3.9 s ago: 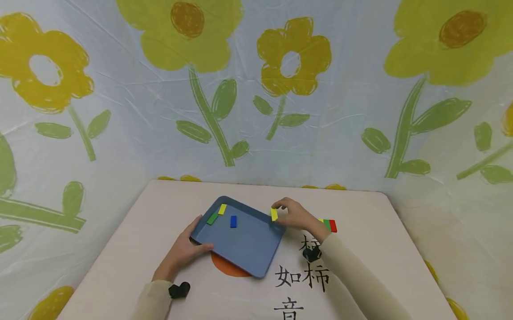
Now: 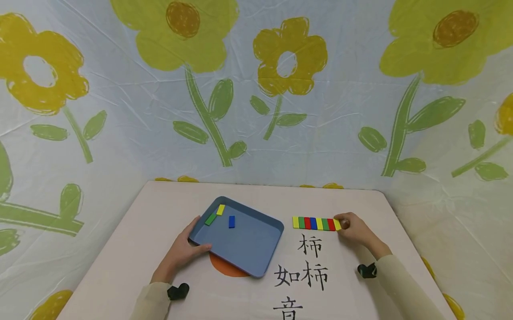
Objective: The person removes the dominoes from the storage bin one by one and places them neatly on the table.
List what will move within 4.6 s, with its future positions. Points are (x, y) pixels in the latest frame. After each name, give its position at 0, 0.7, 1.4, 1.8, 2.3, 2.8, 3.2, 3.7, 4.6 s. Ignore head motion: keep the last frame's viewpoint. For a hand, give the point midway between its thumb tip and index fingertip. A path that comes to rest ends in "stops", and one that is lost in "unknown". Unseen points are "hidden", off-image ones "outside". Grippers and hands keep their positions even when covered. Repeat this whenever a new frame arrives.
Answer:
right hand: (338, 227) (338, 228) (324, 208) (286, 203) (248, 207) (232, 216) (230, 219) stops

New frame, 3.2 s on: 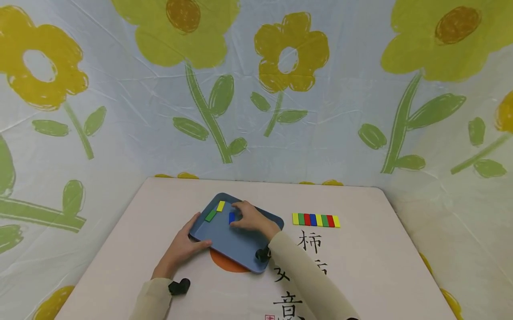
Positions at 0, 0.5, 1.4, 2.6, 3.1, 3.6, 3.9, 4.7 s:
blue domino: (232, 218) (233, 217) (235, 215) (302, 207) (330, 214) (342, 220) stops
right hand: (231, 216) (230, 216) (233, 217) (302, 208) (330, 215) (343, 222) stops

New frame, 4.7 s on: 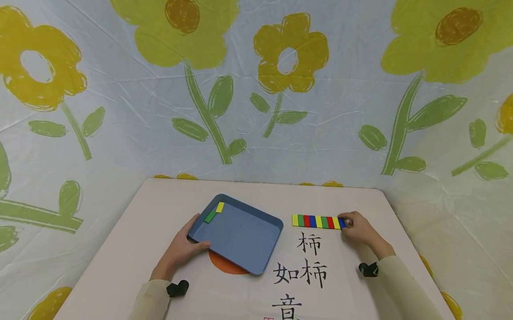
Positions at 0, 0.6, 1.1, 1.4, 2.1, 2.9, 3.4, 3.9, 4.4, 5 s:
yellow domino: (220, 207) (220, 207) (220, 207) (220, 207) (220, 207) (220, 207) (219, 207) (225, 224) stops
right hand: (343, 226) (343, 225) (325, 209) (299, 202) (244, 200) (217, 218) (214, 220) (221, 228) (226, 224) (226, 227)

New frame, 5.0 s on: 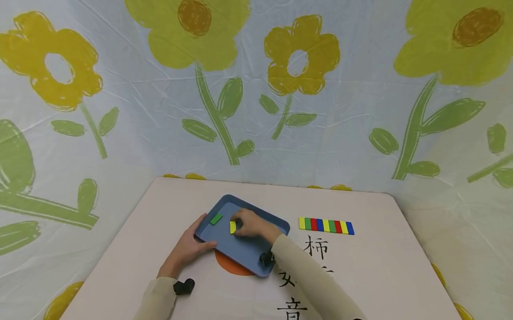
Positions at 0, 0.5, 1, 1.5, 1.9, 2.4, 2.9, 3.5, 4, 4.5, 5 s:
yellow domino: (233, 227) (249, 216) (282, 207) (325, 213) (344, 218) (359, 226) stops
right hand: (233, 227) (249, 217) (282, 209) (325, 215) (345, 221) (360, 230) stops

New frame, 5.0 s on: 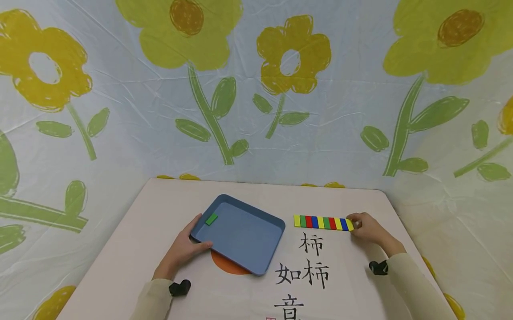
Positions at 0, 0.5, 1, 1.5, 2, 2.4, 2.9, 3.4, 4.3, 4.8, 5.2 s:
right hand: (352, 228) (352, 228) (352, 225) (329, 197) (271, 186) (241, 195) (219, 224) (209, 232) (214, 229) (213, 223) (215, 225)

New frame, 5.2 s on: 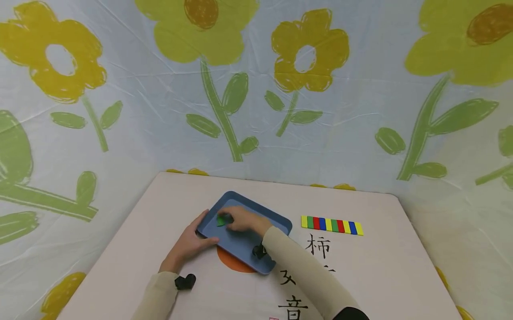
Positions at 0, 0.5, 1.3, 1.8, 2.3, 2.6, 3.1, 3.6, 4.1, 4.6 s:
green domino: (221, 220) (222, 219) (221, 220) (232, 219) (255, 212) (272, 206) (312, 205) (345, 216) (364, 225) (366, 228)
right hand: (222, 222) (224, 220) (220, 223) (232, 220) (254, 213) (272, 208) (313, 206) (346, 218) (365, 228) (369, 231)

